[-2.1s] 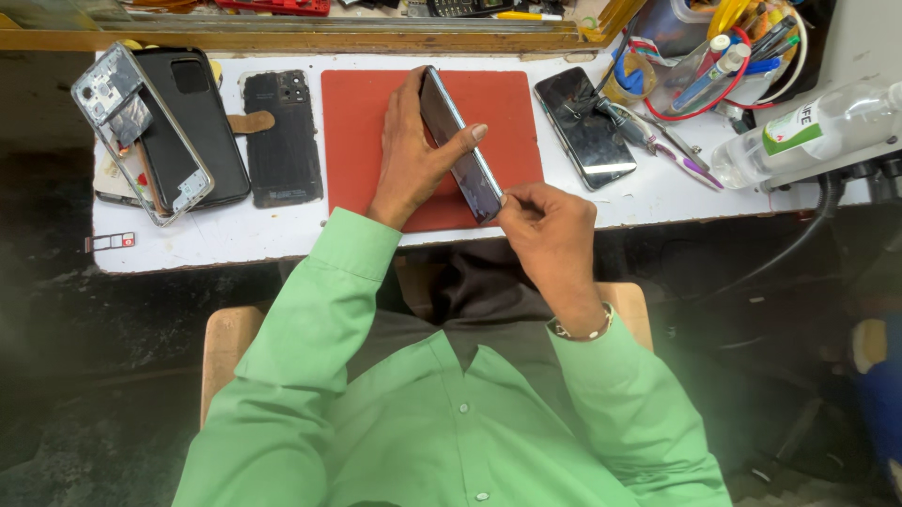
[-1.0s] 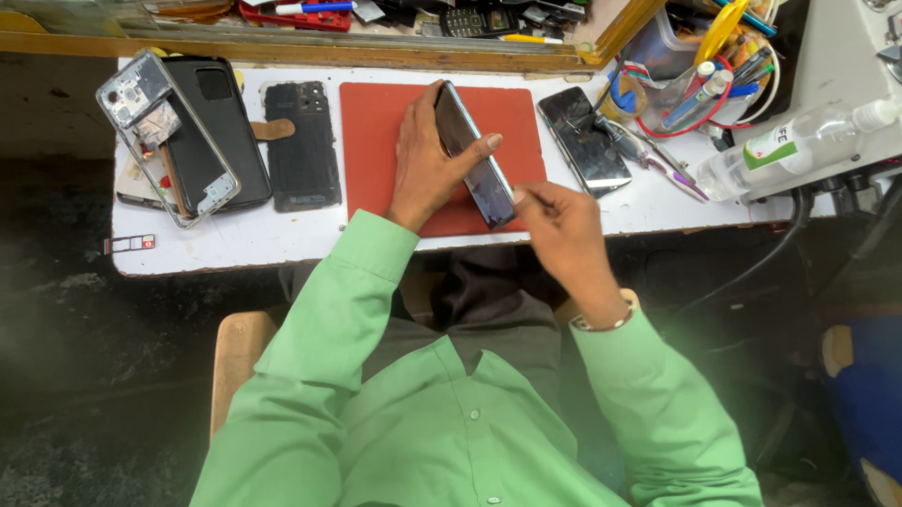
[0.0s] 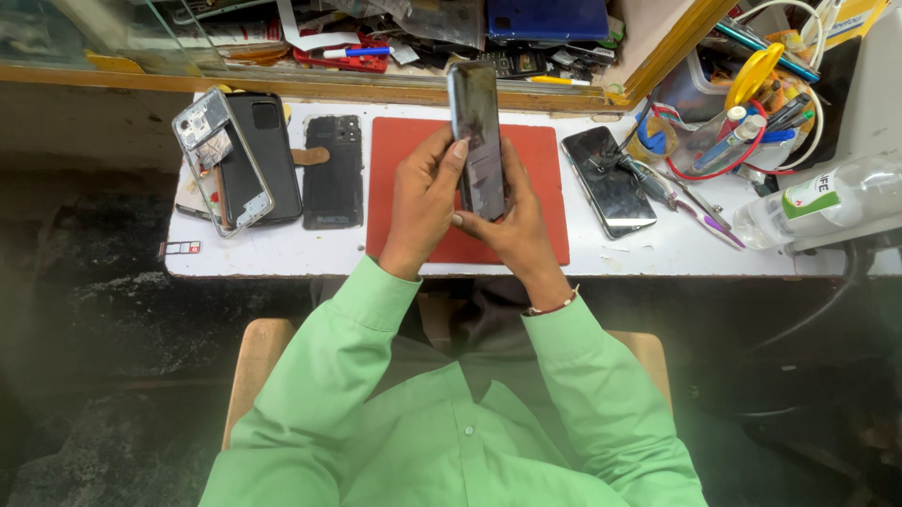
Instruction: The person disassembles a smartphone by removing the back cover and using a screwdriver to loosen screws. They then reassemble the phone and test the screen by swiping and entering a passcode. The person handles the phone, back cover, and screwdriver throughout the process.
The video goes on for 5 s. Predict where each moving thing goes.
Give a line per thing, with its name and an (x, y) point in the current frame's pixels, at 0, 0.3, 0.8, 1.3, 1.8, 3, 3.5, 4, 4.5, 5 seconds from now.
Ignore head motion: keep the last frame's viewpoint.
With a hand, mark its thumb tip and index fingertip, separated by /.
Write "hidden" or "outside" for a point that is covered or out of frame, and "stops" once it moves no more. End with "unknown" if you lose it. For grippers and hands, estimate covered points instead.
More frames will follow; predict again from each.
smartphone with exposed back: (478, 141) (475, 139) (473, 136) (465, 141) (470, 145) (471, 152) (467, 160) (463, 164) (460, 161) (464, 172)
left hand: (459, 145)/(474, 129) (456, 162)/(464, 126) (452, 164)/(454, 129) (433, 125)/(437, 101) (434, 138)/(440, 120) (429, 125)/(429, 139) (420, 135)/(413, 151) (418, 146)/(426, 144) (422, 133)/(417, 133) (413, 166)/(423, 151)
right hand: (456, 215)/(503, 140) (454, 208)/(493, 138) (445, 209)/(488, 133) (439, 217)/(490, 129) (443, 218)/(495, 132) (448, 213)/(503, 131) (454, 210)/(502, 133) (458, 208)/(498, 135) (470, 200)/(499, 130) (504, 197)/(502, 143)

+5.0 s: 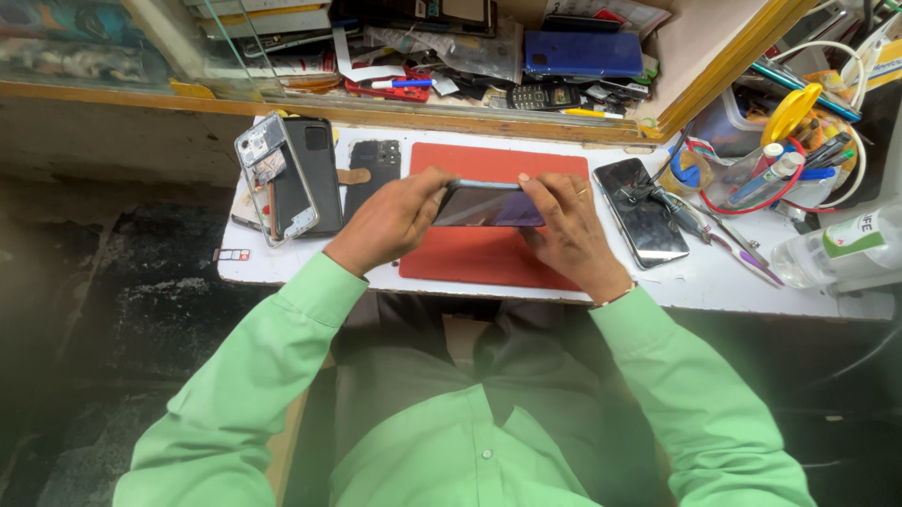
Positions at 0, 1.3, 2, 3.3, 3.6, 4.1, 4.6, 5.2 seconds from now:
smartphone with exposed back: (488, 204) (481, 234) (490, 234) (504, 233) (510, 231) (523, 227) stops
left hand: (440, 197)/(450, 183) (426, 231)/(425, 229) (423, 232)/(425, 231) (469, 236)/(462, 226) (478, 230)/(485, 221) (494, 228)/(498, 209) (497, 231)/(496, 212) (507, 225)/(513, 209)
right hand: (524, 228)/(524, 179) (531, 239)/(499, 215) (508, 256)/(534, 207) (507, 245)/(525, 215) (504, 242)/(521, 211) (501, 238)/(520, 196) (503, 236)/(534, 181) (508, 237)/(548, 173)

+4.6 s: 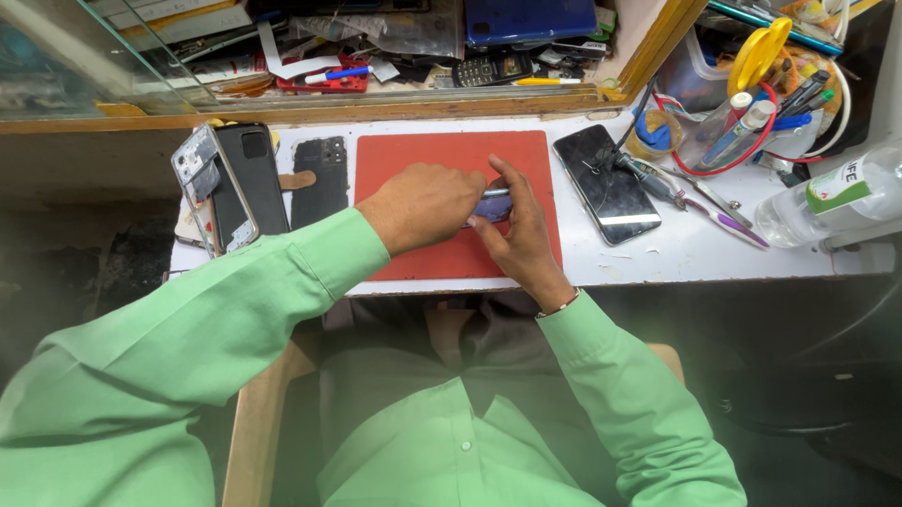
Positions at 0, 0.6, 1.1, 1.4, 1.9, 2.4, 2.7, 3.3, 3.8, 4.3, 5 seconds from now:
smartphone with exposed back: (490, 204) (497, 206) (499, 205) (494, 199) (471, 207) (461, 218) (456, 209) (467, 205) (458, 223) (455, 226) (468, 231)
dark phone mid-frame: hidden hidden hidden hidden (485, 178) (461, 211) (456, 207) (467, 204) (458, 222) (455, 224) (472, 217)
silver motherboard cover plate with black flap: hidden hidden hidden hidden hidden hidden (459, 176) (443, 190) (427, 216) (428, 218) (431, 230)
left hand: (463, 216)/(459, 195) (472, 208)/(477, 190) (478, 206)/(485, 189) (478, 199)/(472, 178) (466, 194)/(451, 182) (411, 248)/(423, 224) (450, 270)/(453, 238) (535, 249)/(528, 223) (543, 263)/(523, 225) (398, 247)/(389, 193) (421, 265)/(414, 197)
right hand: (470, 220)/(493, 158) (476, 220)/(507, 148) (478, 221)/(521, 143) (473, 213)/(524, 153) (480, 211)/(512, 183) (520, 200)/(520, 190) (490, 148)/(476, 132) (439, 160)/(420, 155) (411, 159)/(400, 146) (478, 283)/(479, 187) (503, 262)/(509, 153)

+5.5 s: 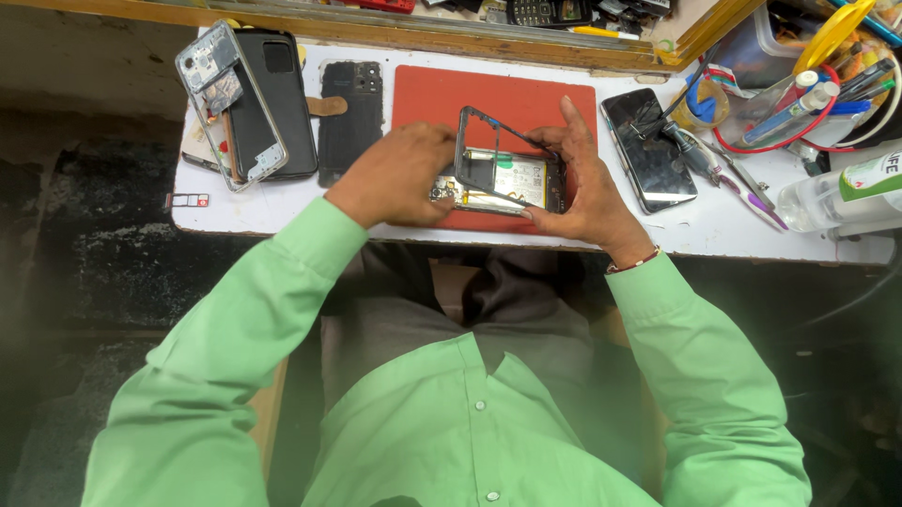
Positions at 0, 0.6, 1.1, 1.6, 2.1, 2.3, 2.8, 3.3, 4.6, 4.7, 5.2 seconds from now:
dark phone mid-frame: (507, 163) (506, 166) (508, 164) (512, 161) (518, 161) (524, 157) (525, 155) (530, 159) (559, 150) (575, 150) (656, 151)
silver motherboard cover plate with black flap: (462, 177) (462, 174) (463, 173) (464, 171) (469, 169) (459, 154) (432, 111) stops
left hand: (452, 204)/(455, 157) (442, 204)/(435, 172) (432, 197)/(436, 173) (431, 188)/(450, 156) (442, 184)/(479, 162) (440, 175)/(452, 142) (423, 60)/(414, 56) (450, 198)/(445, 200) (441, 209)/(435, 165) stops
right hand: (527, 214)/(566, 96) (523, 215)/(559, 98) (521, 215)/(557, 97) (521, 212)/(558, 96) (524, 210)/(562, 98) (526, 213)/(564, 101) (526, 215)/(566, 102) (524, 213)/(565, 101) (542, 209)/(597, 96) (550, 208)/(612, 101) (577, 201)/(662, 96)

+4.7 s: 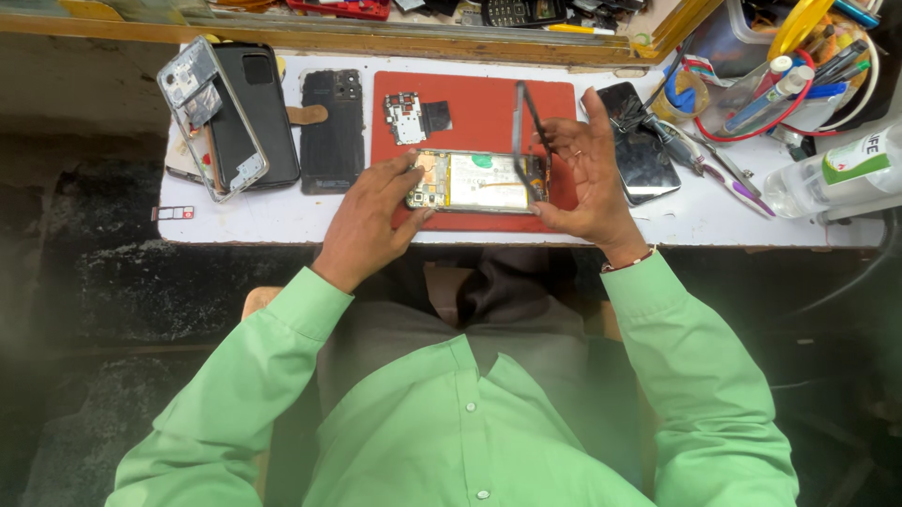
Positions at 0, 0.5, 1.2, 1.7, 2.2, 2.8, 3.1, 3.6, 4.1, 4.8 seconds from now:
smartphone with exposed back: (475, 182) (475, 183) (474, 184) (472, 181) (485, 167) (533, 130) (545, 130) (537, 132) (521, 135) (517, 123)
dark phone mid-frame: (533, 146) (608, 143) (667, 143) (507, 107) (556, 96) stops
left hand: (427, 213)/(419, 173) (426, 214)/(419, 176) (425, 216)/(417, 178) (426, 219)/(414, 146) (437, 198)/(448, 134) (546, 94)/(523, 72) (534, 89)/(531, 70) (550, 86)/(537, 63) (506, 93)/(503, 63) (516, 74)/(498, 54)
right hand: (536, 207)/(591, 97) (562, 199)/(640, 90) (610, 198)/(702, 105) (513, 145)/(511, 70) (502, 174)/(502, 145) (539, 152)/(564, 136) (547, 152)/(575, 139) (542, 154)/(569, 140) (529, 151)/(545, 132) (527, 139)/(541, 126)

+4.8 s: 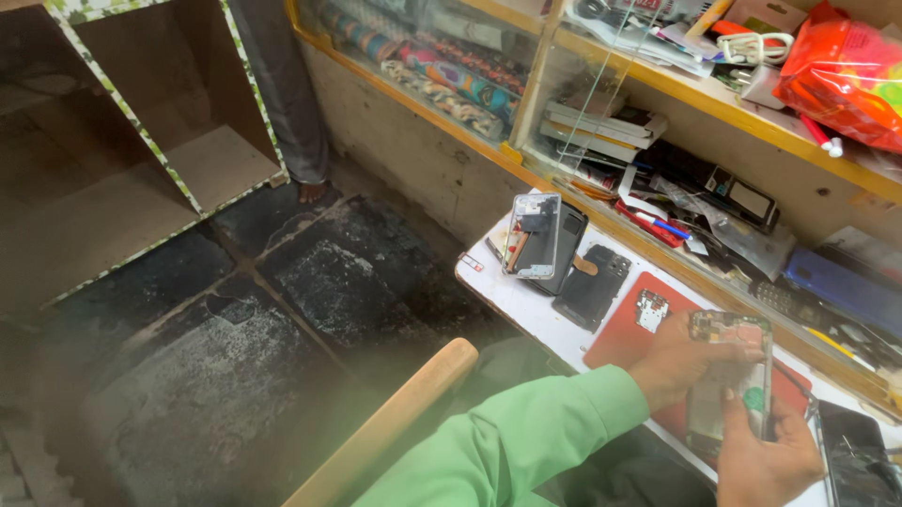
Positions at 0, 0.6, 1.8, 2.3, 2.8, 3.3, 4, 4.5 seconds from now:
smartphone with exposed back: (729, 383) (719, 387) (757, 377) (705, 355) (688, 392) (683, 389) (695, 387) (733, 363)
left hand: (755, 351)/(743, 329) (730, 343)/(713, 317) (696, 345)/(713, 330) (714, 386)/(702, 289) (676, 392)/(687, 379) (680, 397)/(689, 383) (688, 387)/(697, 371) (699, 339)/(699, 295)
right hand: (728, 401)/(747, 401) (725, 395)/(741, 388) (798, 431)/(741, 359) (712, 409)/(712, 359) (723, 424)/(718, 397) (712, 408)/(710, 403) (706, 416)/(715, 388) (728, 399)/(725, 374)

